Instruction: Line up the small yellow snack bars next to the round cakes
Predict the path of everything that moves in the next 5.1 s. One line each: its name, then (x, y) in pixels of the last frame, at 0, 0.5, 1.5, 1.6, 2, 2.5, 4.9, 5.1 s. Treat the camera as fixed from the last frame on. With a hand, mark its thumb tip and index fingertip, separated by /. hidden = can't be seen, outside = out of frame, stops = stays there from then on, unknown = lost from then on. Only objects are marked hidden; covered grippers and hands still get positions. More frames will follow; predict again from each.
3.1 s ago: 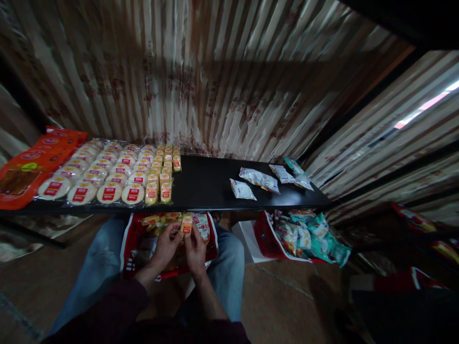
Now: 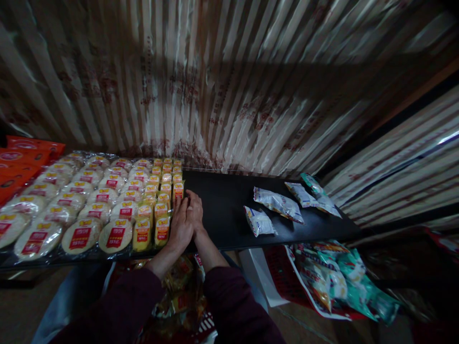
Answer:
small yellow snack bar: hidden hidden hidden hidden hidden hidden (158, 312) (155, 328)
left hand: (190, 208)/(190, 199) (188, 206)/(186, 197) (196, 235)/(196, 222) (197, 244)/(198, 231) (178, 305)/(188, 289) (145, 317)/(153, 311) (154, 314)/(155, 308) (154, 321)/(154, 321)
right hand: (187, 202)/(185, 192) (184, 200)/(182, 187) (190, 225)/(183, 214) (191, 232)/(184, 222) (185, 290)/(173, 283) (172, 310)/(165, 304) unknown

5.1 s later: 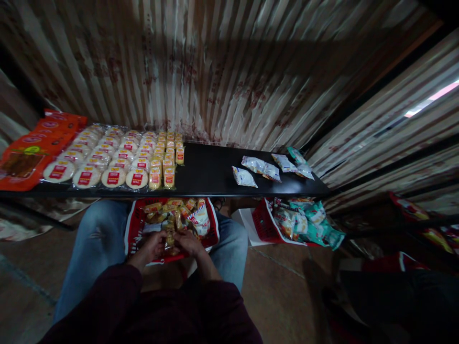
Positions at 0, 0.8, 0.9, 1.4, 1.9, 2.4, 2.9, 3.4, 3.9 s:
small yellow snack bar: (169, 239) (172, 230) (172, 230) (173, 229) (170, 229) (165, 232) stops
left hand: (168, 236)/(168, 236) (170, 232)/(170, 228) (169, 230)/(169, 227) (170, 231)/(168, 228) (165, 235)/(166, 228) (168, 237)/(168, 232) (168, 235)/(170, 232) (170, 236)/(171, 228) (166, 235)/(169, 228)
right hand: (172, 235)/(173, 240) (176, 229)/(176, 229) stops

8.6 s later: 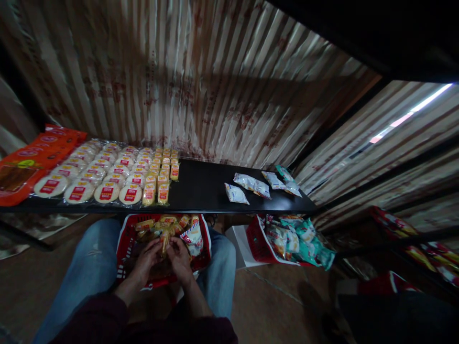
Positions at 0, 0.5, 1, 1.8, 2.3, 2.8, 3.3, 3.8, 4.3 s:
small yellow snack bar: (164, 241) (168, 233) (176, 227) (185, 209) (188, 201) (186, 186) (182, 181) (177, 178) (176, 177)
left hand: (165, 244)/(162, 240) (169, 236)/(165, 234) (176, 233)/(172, 227) (181, 216)/(180, 211) (181, 211)/(183, 204) (185, 200)/(186, 192) (185, 192)/(185, 185) (185, 190)/(184, 183) (184, 187)/(184, 181)
right hand: (167, 246)/(169, 241) (170, 240)/(172, 231) (178, 233)/(179, 222) (187, 214)/(187, 204) (190, 206)/(189, 197) (187, 192)/(186, 184) (184, 187)/(183, 180) (181, 183)/(180, 176) (181, 183)/(179, 177)

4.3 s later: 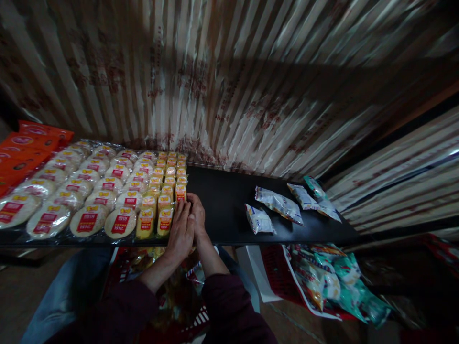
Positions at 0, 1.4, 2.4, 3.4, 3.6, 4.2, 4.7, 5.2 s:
small yellow snack bar: hidden hidden hidden hidden hidden (141, 265) (143, 268) (157, 279)
left hand: (191, 215)/(192, 202) (194, 218)/(194, 206) (132, 270)/(142, 253) (150, 268)/(150, 255) (151, 278)/(151, 258) (136, 275)/(143, 260) (142, 273)/(146, 263) (159, 279)/(160, 273)
right hand: (188, 204)/(185, 195) (192, 210)/(189, 197) (160, 297)/(156, 278) (173, 276)/(180, 254) (170, 278)/(179, 257) (173, 286)/(182, 262) (145, 315)/(135, 301) (164, 293)/(164, 272)

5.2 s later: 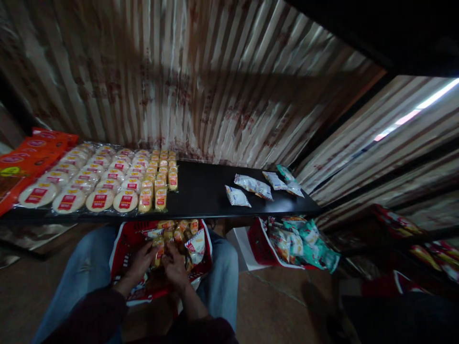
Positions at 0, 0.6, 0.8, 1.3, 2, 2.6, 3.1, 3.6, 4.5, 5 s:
small yellow snack bar: (158, 247) (160, 255) (159, 253) (160, 249) (159, 246) (156, 247) (152, 249) (150, 249) (144, 254) (149, 254)
left hand: (159, 246)/(160, 244) (153, 249)/(154, 246) (153, 249)/(153, 246) (150, 249)/(149, 242) (151, 251)/(151, 244) (153, 249)/(152, 244) (149, 253)/(150, 246) (147, 250)/(152, 243) (146, 250)/(152, 243) (150, 248)/(154, 244)
right hand: (164, 257)/(163, 243) (162, 262)/(161, 249) (162, 257)/(162, 246) (163, 255)/(165, 245) (164, 255)/(167, 246) (159, 261)/(159, 248) (157, 260)/(156, 252) (157, 261)/(153, 255) (151, 263)/(145, 259) (155, 262)/(152, 253)

